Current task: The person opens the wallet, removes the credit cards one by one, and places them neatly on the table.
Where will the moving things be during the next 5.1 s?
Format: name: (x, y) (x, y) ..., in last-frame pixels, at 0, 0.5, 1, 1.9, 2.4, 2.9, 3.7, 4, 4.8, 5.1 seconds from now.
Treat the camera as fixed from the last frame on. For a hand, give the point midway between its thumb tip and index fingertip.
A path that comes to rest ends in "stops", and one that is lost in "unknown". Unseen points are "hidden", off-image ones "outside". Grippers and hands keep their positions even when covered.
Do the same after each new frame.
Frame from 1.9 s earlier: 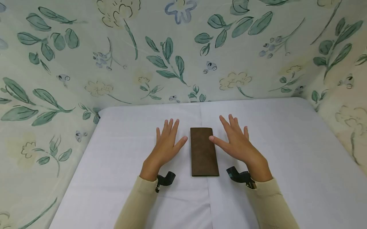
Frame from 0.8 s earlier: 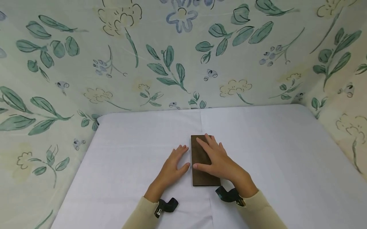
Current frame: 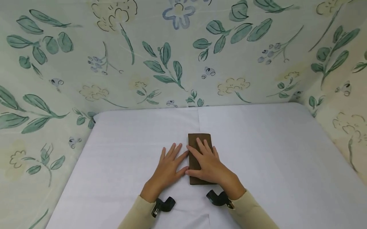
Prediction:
brown leather wallet: (202, 158) (202, 158) (202, 159) (203, 158) (209, 158) (215, 158) stops

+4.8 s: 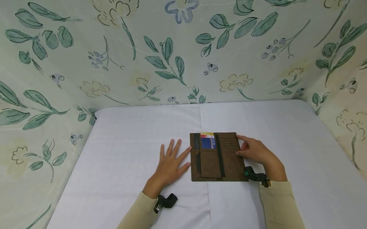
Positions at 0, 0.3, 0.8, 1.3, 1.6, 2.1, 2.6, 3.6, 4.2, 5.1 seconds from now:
right hand: (240, 145) (240, 145) (240, 145) (238, 143) (229, 136) (214, 132) stops

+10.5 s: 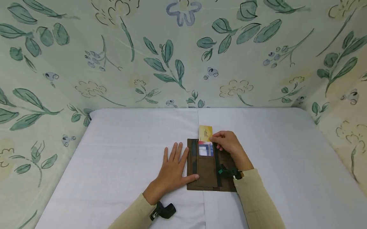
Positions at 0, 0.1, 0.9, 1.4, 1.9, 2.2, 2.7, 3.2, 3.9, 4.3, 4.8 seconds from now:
yellow credit card: (206, 134) (206, 133) (207, 132) (217, 130) (230, 127) (234, 128) (240, 129) stops
right hand: (215, 139) (215, 138) (216, 137) (226, 132) (239, 130) (244, 130) (249, 131) stops

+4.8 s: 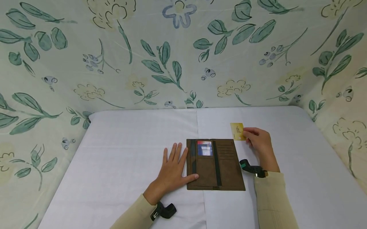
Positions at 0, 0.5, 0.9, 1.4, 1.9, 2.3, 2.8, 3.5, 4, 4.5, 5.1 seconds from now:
right hand: (248, 130) (241, 128) (234, 129) (224, 131) (215, 136) (213, 140) (214, 140) (213, 142) (214, 140) stops

